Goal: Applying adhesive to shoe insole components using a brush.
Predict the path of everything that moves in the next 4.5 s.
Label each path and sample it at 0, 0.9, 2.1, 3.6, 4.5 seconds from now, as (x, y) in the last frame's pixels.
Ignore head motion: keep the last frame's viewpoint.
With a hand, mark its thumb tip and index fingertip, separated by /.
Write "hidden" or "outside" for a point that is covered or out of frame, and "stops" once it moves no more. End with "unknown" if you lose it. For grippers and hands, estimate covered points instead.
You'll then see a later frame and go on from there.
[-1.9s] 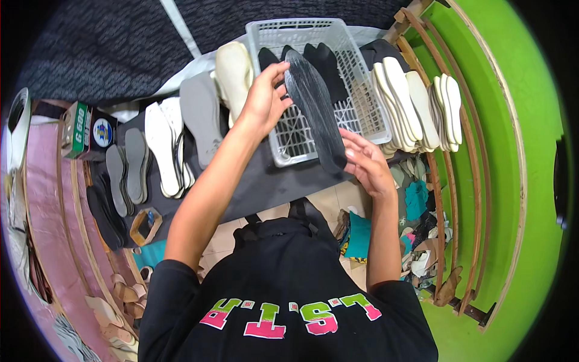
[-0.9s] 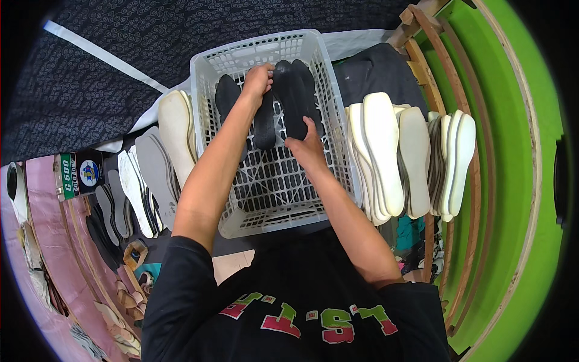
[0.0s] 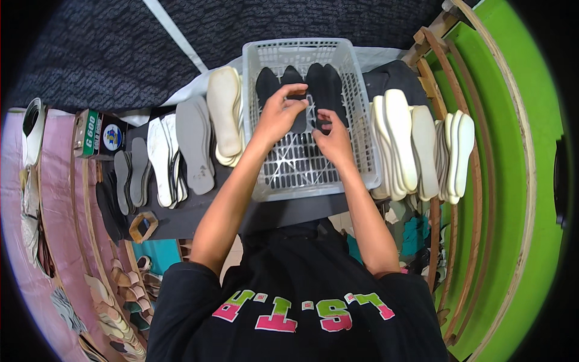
black insole: (107, 210) (107, 210) (107, 210) (124, 222) (220, 200)
left hand: (306, 104)/(305, 87) (208, 210)/(204, 200) (130, 236)/(120, 234) (112, 262)/(115, 244) (201, 222)/(184, 199)
right hand: (315, 132)/(320, 112) (230, 207)/(228, 194) (132, 226)/(127, 222) (121, 189)/(123, 192) (245, 212)/(253, 189)

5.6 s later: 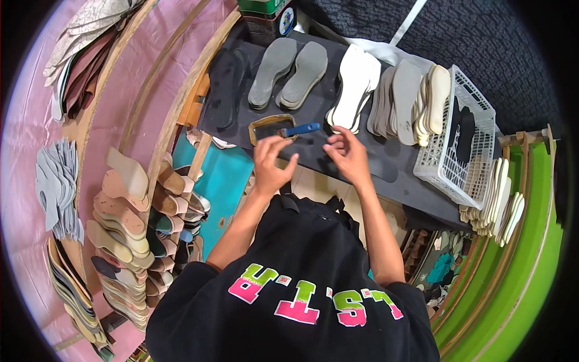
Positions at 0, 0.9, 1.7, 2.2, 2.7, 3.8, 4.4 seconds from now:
black insole: (369, 164) (369, 164) (369, 164) (352, 161) (351, 161) (360, 166) (355, 163)
blue-handled brush: (297, 130) (293, 122) (324, 127) (383, 162) (391, 167) (391, 172) (389, 165)
left hand: (294, 156)/(289, 141) (276, 150)/(266, 122) (277, 141)/(268, 115) (335, 167)/(341, 144) (336, 171)/(340, 146) stops
right hand: (325, 148)/(331, 129) (295, 124)/(298, 120) (330, 124)/(327, 122) (380, 159)/(385, 158) (386, 170)/(392, 163) (391, 176)/(395, 171) (385, 166)/(391, 162)

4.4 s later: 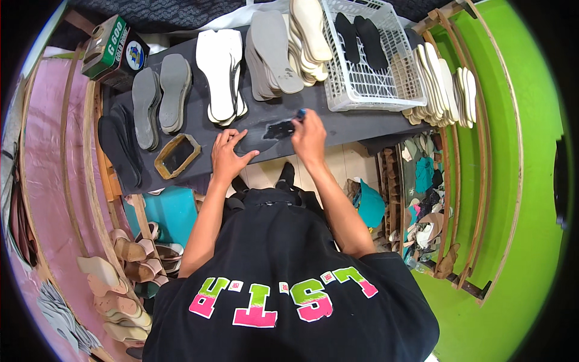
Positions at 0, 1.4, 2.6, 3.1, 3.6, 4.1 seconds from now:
blue-handled brush: (297, 119) (306, 115) (332, 117) (317, 115) (311, 123) (301, 135)
left hand: (256, 153)/(245, 131) (260, 159)/(253, 133) (260, 158)/(252, 132) (257, 158)/(247, 135) (248, 159)/(244, 138) (238, 153)/(238, 144)
right hand: (297, 122)/(300, 114) (302, 116)/(308, 112) (323, 116)/(327, 114) (310, 119)/(313, 117) (304, 123)/(308, 122) (292, 135)/(294, 135)

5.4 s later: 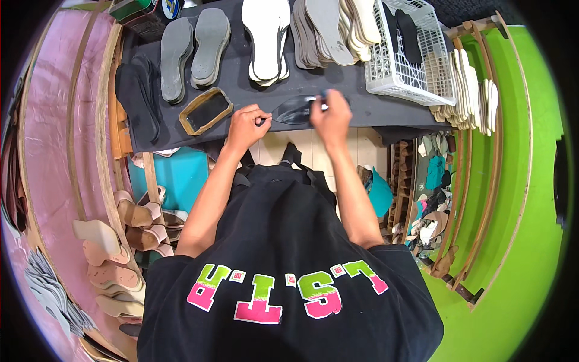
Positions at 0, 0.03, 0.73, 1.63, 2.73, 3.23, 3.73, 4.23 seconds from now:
blue-handled brush: (319, 103) (310, 102) (262, 118) (296, 96) (283, 111) (314, 94) (353, 102) (358, 105)
right hand: (318, 101)/(322, 99) (307, 105)/(310, 102) (276, 113)/(278, 109) (299, 100)/(299, 92) (296, 110)/(294, 102) (315, 98)/(318, 91) (347, 103)/(350, 98) (343, 105)/(348, 106)

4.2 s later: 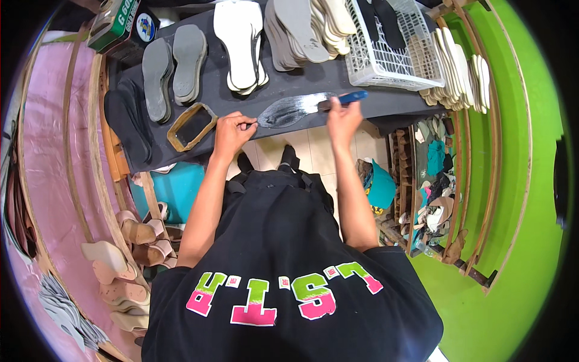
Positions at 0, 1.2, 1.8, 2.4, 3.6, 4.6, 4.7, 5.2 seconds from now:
black insole: (297, 108) (297, 108) (297, 109) (294, 109) (294, 109) (294, 106) (293, 103) (355, 63)
blue-handled brush: (343, 100) (345, 95) (344, 95) (212, 113) (202, 103) stops
left hand: (254, 126)/(254, 119) (253, 126)/(253, 120) (257, 125)/(256, 119) (195, 148)/(186, 137) (259, 136)/(247, 114) (237, 112)/(271, 106) (242, 109)/(276, 103) (285, 36)/(325, 33)
right hand: (327, 101)/(332, 102) (333, 94)/(337, 92) (336, 94)/(339, 93) (214, 114)/(215, 107) (286, 103)/(277, 83) (325, 114)/(324, 87) (326, 114)/(325, 87) (363, 116)/(362, 91)

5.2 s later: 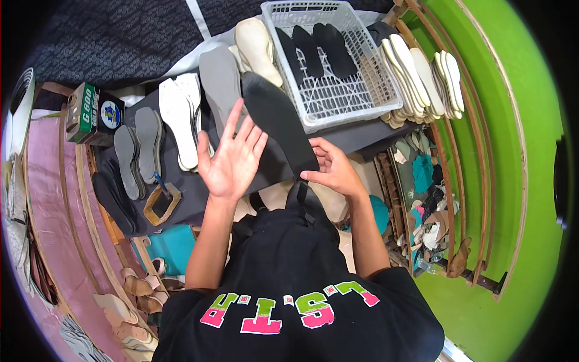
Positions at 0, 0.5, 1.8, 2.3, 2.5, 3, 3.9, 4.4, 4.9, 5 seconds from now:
black insole: (281, 124) (326, 58) (304, 51) (305, 50) (305, 50) (305, 50) (305, 50) hidden hidden hidden
left hand: (195, 129)/(244, 101) (294, 30)/(302, 35) (298, 28)/(284, 28) (232, 137)/(226, 127) (230, 167)/(228, 160) (236, 178)/(230, 166) (223, 194)/(220, 186) (146, 231)/(136, 229) (141, 229)/(130, 223) (141, 229)/(131, 223)
right hand: (303, 174)/(300, 146) (333, 86)/(332, 74) (309, 74)/(314, 58) (294, 80)/(288, 64) (268, 155)/(258, 150) (260, 166)/(255, 156) (237, 182)/(232, 178) (159, 220)/(153, 216) (146, 223)/(139, 211) (146, 224)/(138, 211)

